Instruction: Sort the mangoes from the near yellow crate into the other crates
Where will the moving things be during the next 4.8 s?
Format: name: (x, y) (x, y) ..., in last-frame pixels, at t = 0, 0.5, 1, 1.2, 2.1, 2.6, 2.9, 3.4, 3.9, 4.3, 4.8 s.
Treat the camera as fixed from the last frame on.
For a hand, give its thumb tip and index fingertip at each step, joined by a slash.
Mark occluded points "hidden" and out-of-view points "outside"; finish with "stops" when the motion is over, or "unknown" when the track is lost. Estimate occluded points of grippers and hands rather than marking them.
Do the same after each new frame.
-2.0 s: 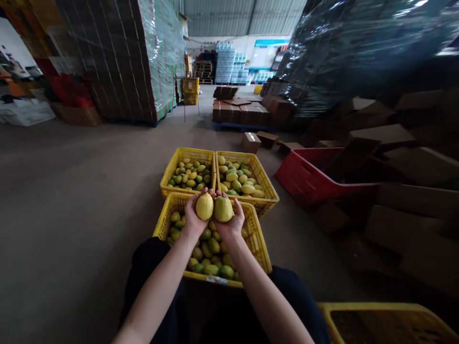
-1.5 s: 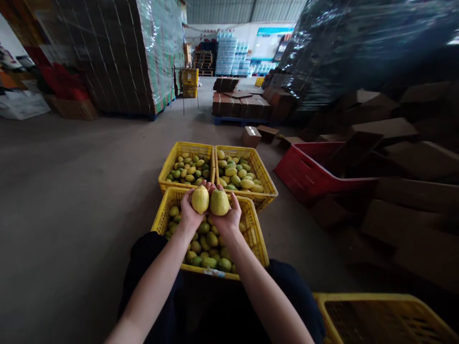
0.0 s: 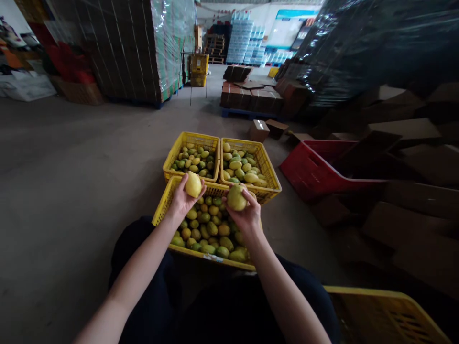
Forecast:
pale yellow mango: (192, 185) (196, 191) (193, 190) (196, 188) (211, 184) (202, 179) (212, 181) (217, 183) (201, 181) stops
large yellow-green mango: (237, 199) (231, 192) (227, 194) (223, 190) (237, 182) (237, 190) (237, 188) (237, 186) (237, 194) stops
left hand: (187, 175)/(191, 173) (193, 181)/(200, 177) (189, 180)/(196, 175) (191, 182)/(200, 177) (206, 174)/(219, 176) (198, 169)/(209, 174) (220, 186)/(215, 172) (225, 192)/(220, 174) (199, 169)/(212, 169) (201, 172)/(206, 167) (196, 173)/(204, 176)
right hand: (241, 191)/(243, 185) (237, 188)/(231, 179) (232, 183)/(225, 177) (230, 185)/(226, 176) (245, 179)/(241, 177) (240, 179)/(238, 179) unknown

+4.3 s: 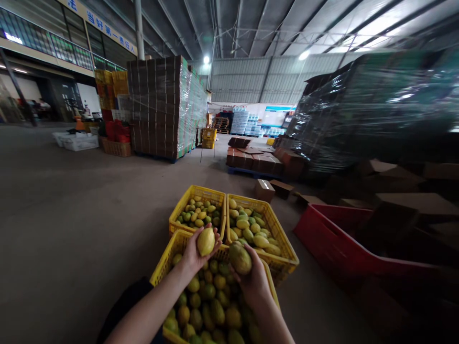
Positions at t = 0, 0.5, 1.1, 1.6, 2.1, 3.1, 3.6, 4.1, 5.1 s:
pale yellow mango: (206, 242) (206, 242) (204, 244) (210, 238) (206, 237) (204, 242) (206, 247) (189, 343) hidden
large yellow-green mango: (240, 259) (239, 256) (244, 260) (241, 255) (231, 253) (236, 257) (236, 261) (267, 262) (241, 284)
left hand: (204, 228)/(210, 224) (200, 229)/(207, 233) (203, 231)/(211, 227) (204, 229)/(214, 230) (201, 229)/(212, 225) (204, 227)/(214, 224) (206, 232)/(213, 225) (211, 270)/(214, 279) (196, 273)/(195, 264)
right hand: (242, 243)/(239, 245) (242, 243)/(239, 247) (246, 245)/(241, 242) (244, 246)/(241, 245) (234, 247)/(236, 243) (239, 249)/(237, 245) (241, 246)/(231, 242) (274, 250)/(263, 241) (241, 268)/(236, 269)

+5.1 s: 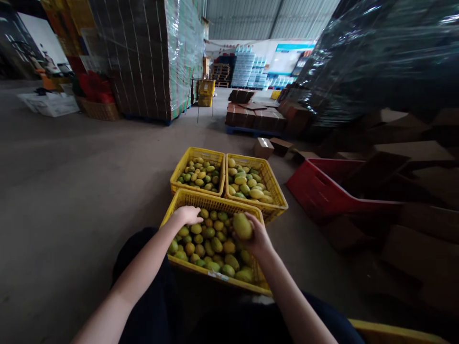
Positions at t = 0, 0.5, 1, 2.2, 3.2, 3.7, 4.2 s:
green and yellow mango: hidden hidden hidden (205, 223) (266, 222) (270, 228) (282, 239)

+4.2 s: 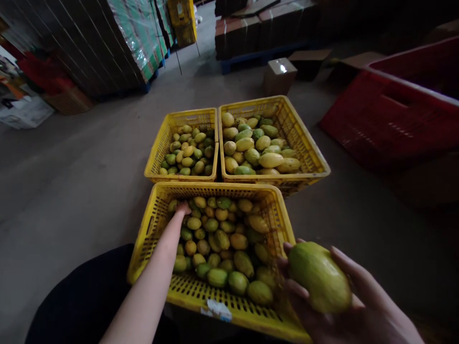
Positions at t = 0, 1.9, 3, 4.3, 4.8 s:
green and yellow mango: (319, 277) hidden (194, 274) (203, 226) (200, 228)
round yellow mango: hidden outside (180, 230) (173, 229) (169, 229)

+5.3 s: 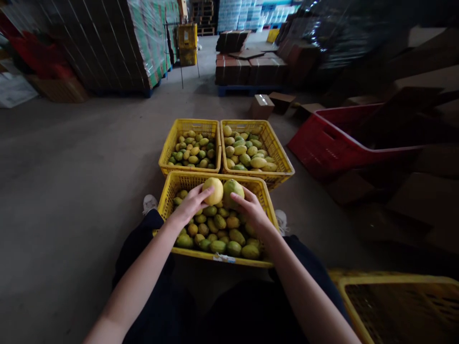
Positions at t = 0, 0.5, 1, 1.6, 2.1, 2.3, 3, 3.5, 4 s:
green and yellow mango: (232, 194) (227, 197) (230, 199) (228, 203) (234, 202) (235, 203) (234, 206) (230, 201) (239, 212)
round yellow mango: (212, 191) (207, 194) (210, 197) (207, 197) (202, 195) (203, 198) (198, 198) (198, 196) (203, 205)
left hand: (215, 187)/(216, 185) (214, 188)/(210, 190) (205, 187)/(208, 191) (205, 180)/(211, 185) (200, 182)/(208, 184) (200, 188)/(214, 189) (193, 190)/(201, 186) (191, 189)/(199, 187) (201, 187)/(211, 187)
right hand: (231, 193)/(229, 186) (224, 191)/(228, 194) (234, 189)/(230, 191) (231, 188)/(224, 195) (235, 188)/(231, 192) (237, 188)/(234, 193) (234, 193)/(226, 192) (236, 193)/(228, 193) (241, 192)/(236, 198)

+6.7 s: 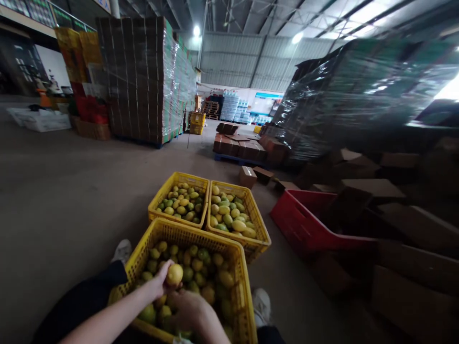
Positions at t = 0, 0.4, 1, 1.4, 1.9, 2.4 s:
golden yellow mango: (174, 275) (209, 239) (237, 197) stops
left hand: (174, 260)/(180, 260) (223, 227)/(224, 232) (157, 292)/(154, 291) (147, 288)/(145, 283) (169, 276)/(176, 259) (183, 279)/(180, 269)
right hand: (173, 323)/(170, 302) (172, 330)/(173, 306) (183, 302)/(185, 288) (201, 291)/(202, 277) (216, 288)/(218, 275) (205, 290)/(208, 266)

